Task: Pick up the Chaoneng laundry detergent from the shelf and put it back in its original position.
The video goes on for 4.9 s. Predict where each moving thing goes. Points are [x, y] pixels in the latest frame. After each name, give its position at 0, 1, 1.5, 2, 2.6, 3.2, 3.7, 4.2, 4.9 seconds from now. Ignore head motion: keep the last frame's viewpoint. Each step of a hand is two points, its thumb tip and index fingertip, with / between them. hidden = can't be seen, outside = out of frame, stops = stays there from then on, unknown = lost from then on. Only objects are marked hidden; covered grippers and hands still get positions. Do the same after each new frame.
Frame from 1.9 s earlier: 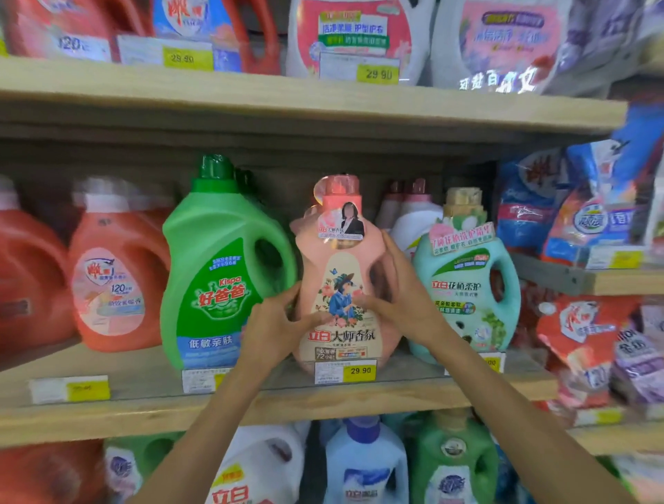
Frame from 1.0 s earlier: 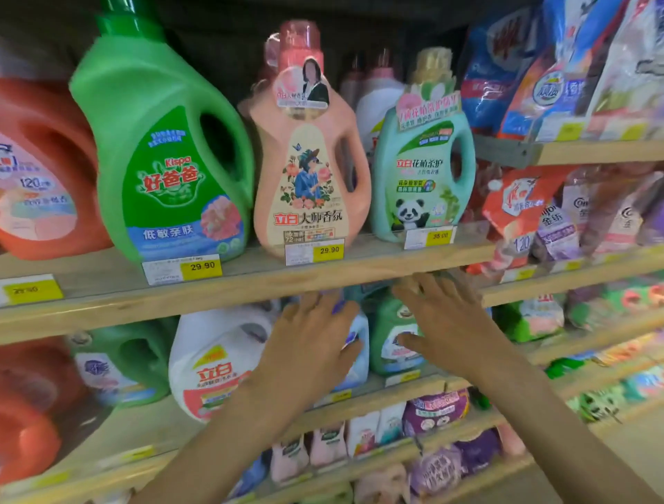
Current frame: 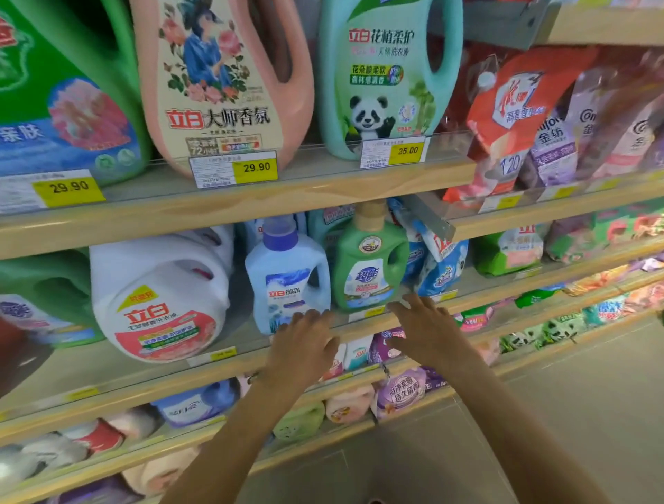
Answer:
green Chaoneng detergent bottle: [369, 264] [375, 257] [380, 259] [383, 277] [345, 341] outside outside outside outside
left hand: [338, 334]/[332, 314] [373, 290]/[340, 268] [377, 297]/[348, 274] [370, 306]/[346, 281] [352, 395]/[300, 372] outside outside outside outside
right hand: [386, 338]/[391, 306] [391, 281]/[402, 223] [396, 280]/[402, 225] [391, 296]/[405, 247] [371, 361]/[362, 278] outside/[251, 462] outside outside/[78, 475] outside

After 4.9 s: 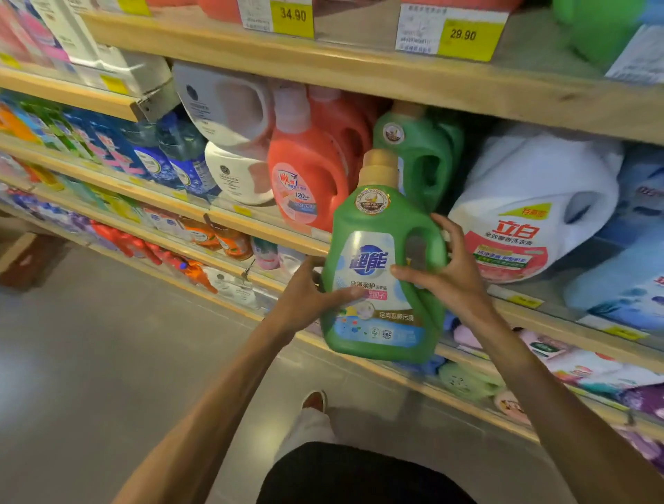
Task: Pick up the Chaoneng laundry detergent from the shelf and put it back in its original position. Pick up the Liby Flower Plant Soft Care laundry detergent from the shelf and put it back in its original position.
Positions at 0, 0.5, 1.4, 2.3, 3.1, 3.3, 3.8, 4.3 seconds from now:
green Chaoneng detergent bottle: [382, 270] [393, 206] [403, 202] [396, 198] [399, 202] stops
left hand: [364, 292]/[336, 266] [359, 227]/[348, 193] [372, 221]/[356, 191] [360, 222]/[370, 183] [406, 250]/[407, 215] [442, 270]/[439, 231] outside outside
right hand: [392, 272]/[426, 219] [387, 211]/[451, 172] [398, 224]/[448, 183] [401, 226]/[451, 180] [502, 284]/[531, 250] [552, 326]/[584, 287] outside outside

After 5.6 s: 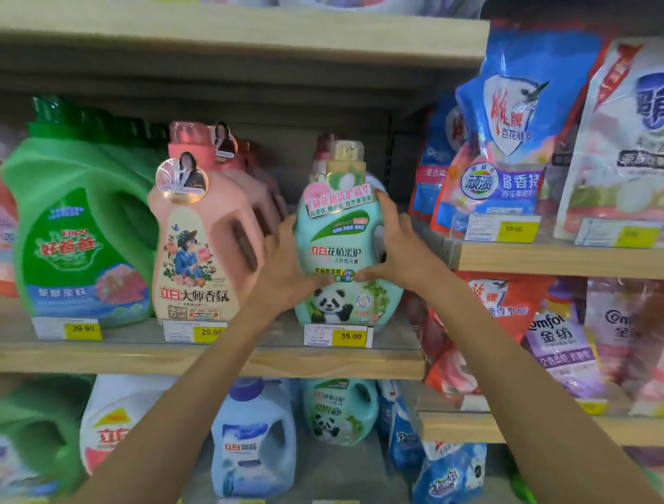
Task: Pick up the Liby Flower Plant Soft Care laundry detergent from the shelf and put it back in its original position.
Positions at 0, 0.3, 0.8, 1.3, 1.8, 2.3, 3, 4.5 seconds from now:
mint Liby panda detergent bottle: [345, 249] [345, 248] [346, 248] [336, 224] [294, 325] outside outside [341, 427]
left hand: [335, 280]/[298, 217] [330, 290]/[297, 219] [335, 297]/[295, 218] [317, 277]/[260, 194] [242, 351]/[211, 265] outside/[220, 431] outside [326, 455]/[301, 416]
right hand: [354, 280]/[377, 189] [357, 281]/[379, 191] [359, 292]/[386, 196] [347, 270]/[374, 156] [315, 343]/[341, 215] outside/[328, 374] outside [354, 457]/[367, 393]

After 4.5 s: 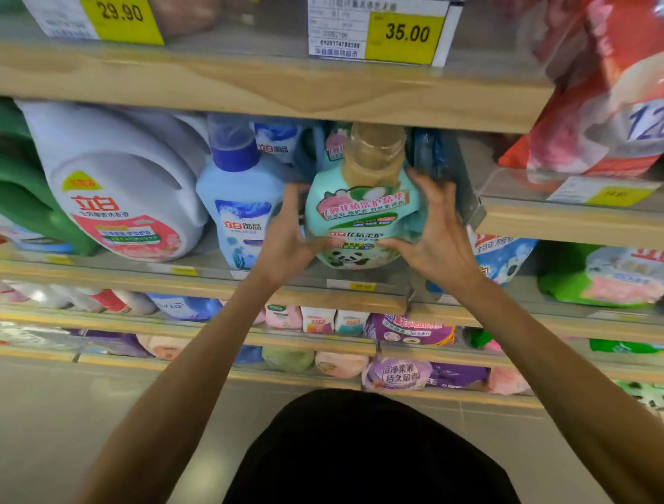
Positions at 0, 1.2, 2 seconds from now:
left hand: [344, 240]/[313, 197] [341, 247]/[321, 216] [316, 281]/[311, 248]
right hand: [378, 246]/[408, 172] [375, 246]/[402, 178] [390, 269]/[410, 210]

